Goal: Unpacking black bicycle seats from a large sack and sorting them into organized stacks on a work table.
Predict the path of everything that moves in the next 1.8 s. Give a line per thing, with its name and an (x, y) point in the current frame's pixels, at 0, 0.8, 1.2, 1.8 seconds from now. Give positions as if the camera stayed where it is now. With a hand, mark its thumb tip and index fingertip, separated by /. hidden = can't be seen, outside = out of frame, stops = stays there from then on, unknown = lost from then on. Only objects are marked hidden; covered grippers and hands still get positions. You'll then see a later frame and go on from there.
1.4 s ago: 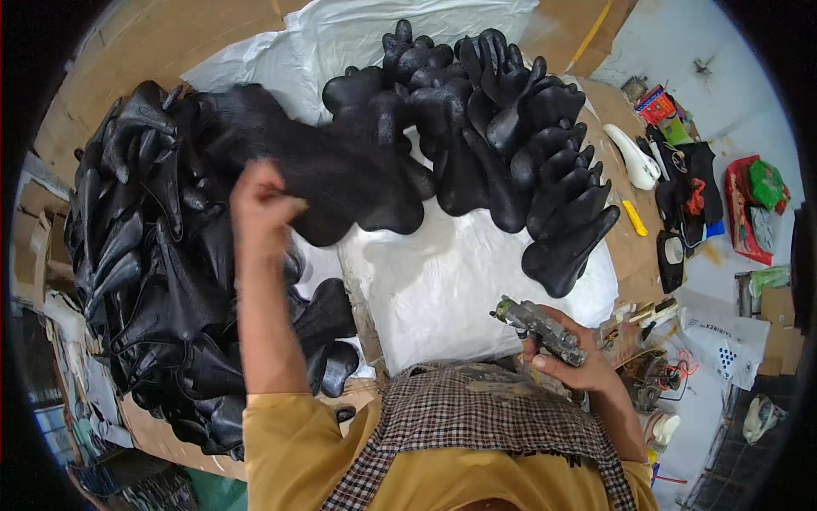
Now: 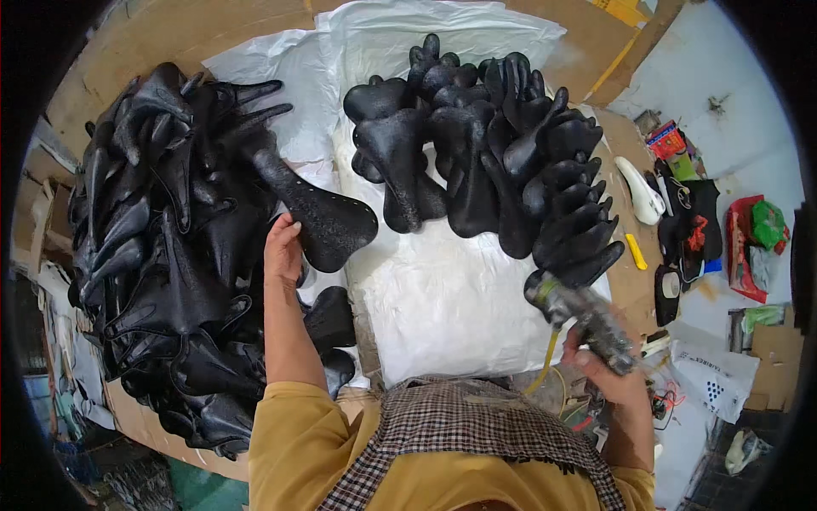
black bicycle seat: (319, 215) (420, 170) (415, 162) (427, 156)
gray pneumatic staple gun: (587, 322) (569, 326) (558, 329) (544, 325)
left hand: (303, 227)/(303, 211) (413, 173)/(406, 156) (410, 159)/(404, 149) (426, 160)/(421, 145)
right hand: (574, 359)/(583, 303) (559, 358)/(565, 306) (547, 358)/(553, 308) (534, 356)/(539, 306)

